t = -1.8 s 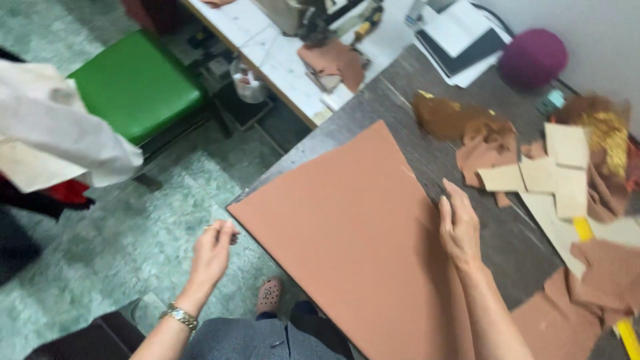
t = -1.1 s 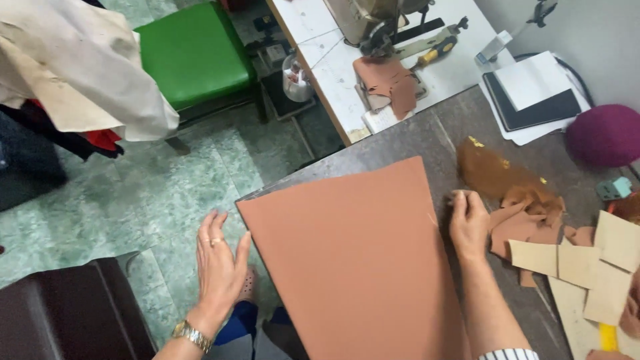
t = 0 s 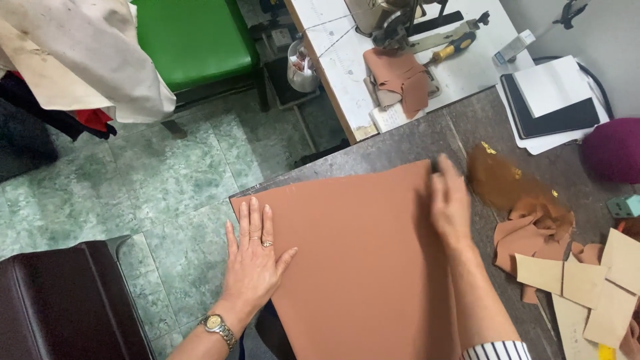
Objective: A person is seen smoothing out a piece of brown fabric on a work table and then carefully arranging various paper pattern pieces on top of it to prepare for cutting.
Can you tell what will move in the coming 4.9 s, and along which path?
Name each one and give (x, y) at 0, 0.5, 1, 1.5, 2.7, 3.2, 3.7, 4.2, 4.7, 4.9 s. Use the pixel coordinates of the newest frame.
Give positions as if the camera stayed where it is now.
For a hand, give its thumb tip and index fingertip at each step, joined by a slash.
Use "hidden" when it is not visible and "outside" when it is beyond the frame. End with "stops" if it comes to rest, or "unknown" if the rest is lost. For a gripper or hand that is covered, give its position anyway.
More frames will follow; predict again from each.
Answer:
large brown fabric piece: (368, 300) (369, 296) (372, 295) (373, 297) (374, 295) (373, 295) (373, 296) (375, 322) stops
left hand: (295, 249)/(267, 206) (298, 244)/(270, 202) (298, 244)/(270, 203) (298, 246)/(270, 204) (301, 249)/(270, 204) (301, 251)/(271, 204) (302, 251)/(272, 204) (302, 251)/(274, 204) (368, 233)/(373, 191) (422, 209)/(436, 175)
right hand: (437, 179)/(440, 159) (427, 160)/(433, 167) (433, 159)/(437, 166) (432, 160)/(436, 166) (433, 159)/(436, 165) (435, 161)/(439, 164) (435, 161)/(439, 165) (447, 158)/(449, 158) (519, 323)/(515, 304) outside

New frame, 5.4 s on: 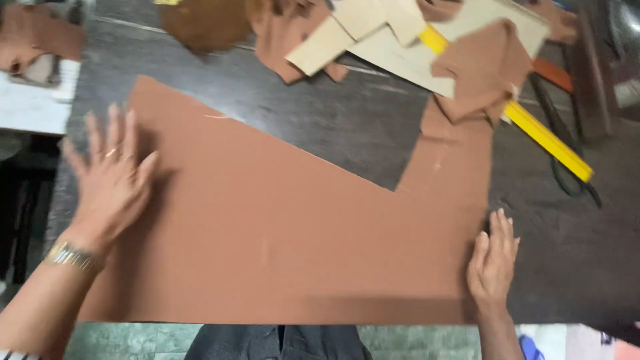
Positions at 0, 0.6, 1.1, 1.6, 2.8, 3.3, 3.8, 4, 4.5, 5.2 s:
large brown fabric piece: (290, 235) (290, 235) (290, 235) (290, 235) (283, 232) (279, 228) (276, 225) (274, 226) (267, 234) (270, 234)
left hand: (153, 156)/(130, 114) (132, 250)/(110, 209) (132, 250)/(110, 210) (63, 300)/(62, 275) (43, 331)/(44, 333) (39, 325)/(38, 327) (27, 326)/(38, 325) (23, 327)/(39, 325) (40, 331)/(42, 330) (83, 333)/(84, 333)
right hand: (486, 238)/(493, 216) (450, 257)/(462, 230) (464, 260)/(476, 234) (513, 310)/(509, 294) (151, 352)/(145, 345) (120, 342)/(117, 335) (127, 327)/(122, 326) (126, 327)/(121, 325) (139, 338)/(132, 331) (151, 337)/(148, 332)

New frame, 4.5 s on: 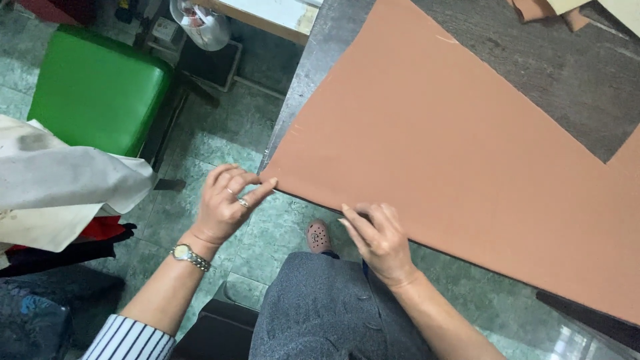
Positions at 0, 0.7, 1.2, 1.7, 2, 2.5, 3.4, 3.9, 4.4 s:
large brown fabric piece: (488, 158) (492, 159) (490, 157) (491, 156) (490, 161) (482, 167) (469, 161) stops
left hand: (269, 186)/(271, 186) (304, 198)/(302, 199) (300, 198)/(303, 200) (304, 198)/(308, 198) (331, 208)/(335, 209) (329, 210)/(336, 209) (312, 168)/(317, 138) (339, 171)/(344, 131) (347, 205)/(357, 176)
right hand: (346, 219)/(345, 210) (354, 222)/(354, 216) (348, 217)/(345, 213) (348, 216)/(345, 213) (348, 218)/(346, 214) (421, 250)/(424, 238) (581, 256)/(570, 250) (624, 272)/outside (615, 266)/outside

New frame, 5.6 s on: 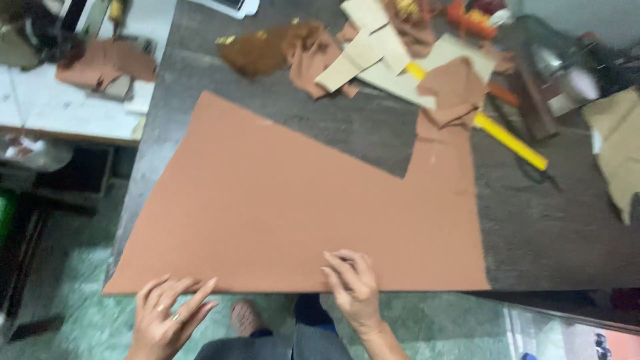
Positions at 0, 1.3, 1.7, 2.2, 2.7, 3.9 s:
large bodice paper pattern: (618, 150) outside outside outside (460, 213) (244, 221)
left hand: (214, 298)/(212, 284) (344, 225)/(349, 218) (488, 203)/(485, 183) (421, 193)/(457, 202) (326, 249)/(320, 240) (170, 225)/(169, 220)
right hand: (328, 269)/(327, 256) (615, 198)/(608, 203) outside outside (522, 160)/(537, 158) (378, 238)/(384, 234)

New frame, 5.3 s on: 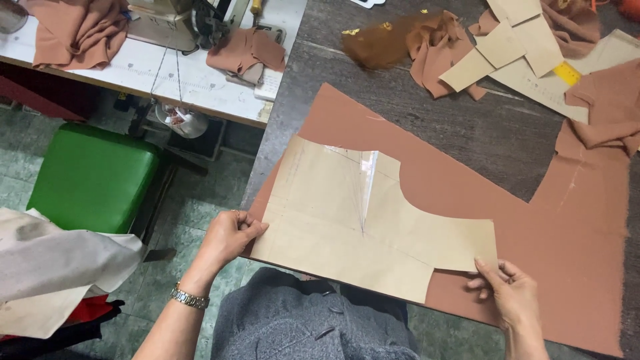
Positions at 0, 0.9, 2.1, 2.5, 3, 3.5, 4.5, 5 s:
large bodice paper pattern: (368, 222) (365, 222) (354, 225) (355, 225) (355, 225) (355, 226) (351, 217) (350, 213)
right hand: (477, 260)/(477, 264) (478, 261)/(480, 265) (470, 262)/(481, 278) (471, 260)/(483, 277) (471, 261)/(484, 279) (472, 261)/(483, 278) (514, 172)/(513, 184) (536, 71)/(536, 70)

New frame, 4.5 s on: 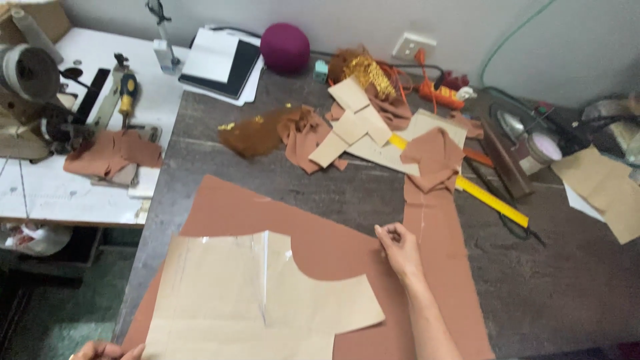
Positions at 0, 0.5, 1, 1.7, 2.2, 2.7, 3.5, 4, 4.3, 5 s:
narrow paper pattern strip: (360, 108) (360, 108) (358, 104) (432, 165) (439, 270) (438, 321) (435, 315) (431, 314) stops
right hand: (377, 227)/(380, 236) (378, 143)/(378, 142) (387, 127)/(384, 128) (473, 189)/(456, 182) (511, 296)/(492, 274) (433, 324)/(426, 324) (432, 336)/(436, 326) (434, 342)/(439, 333) stops

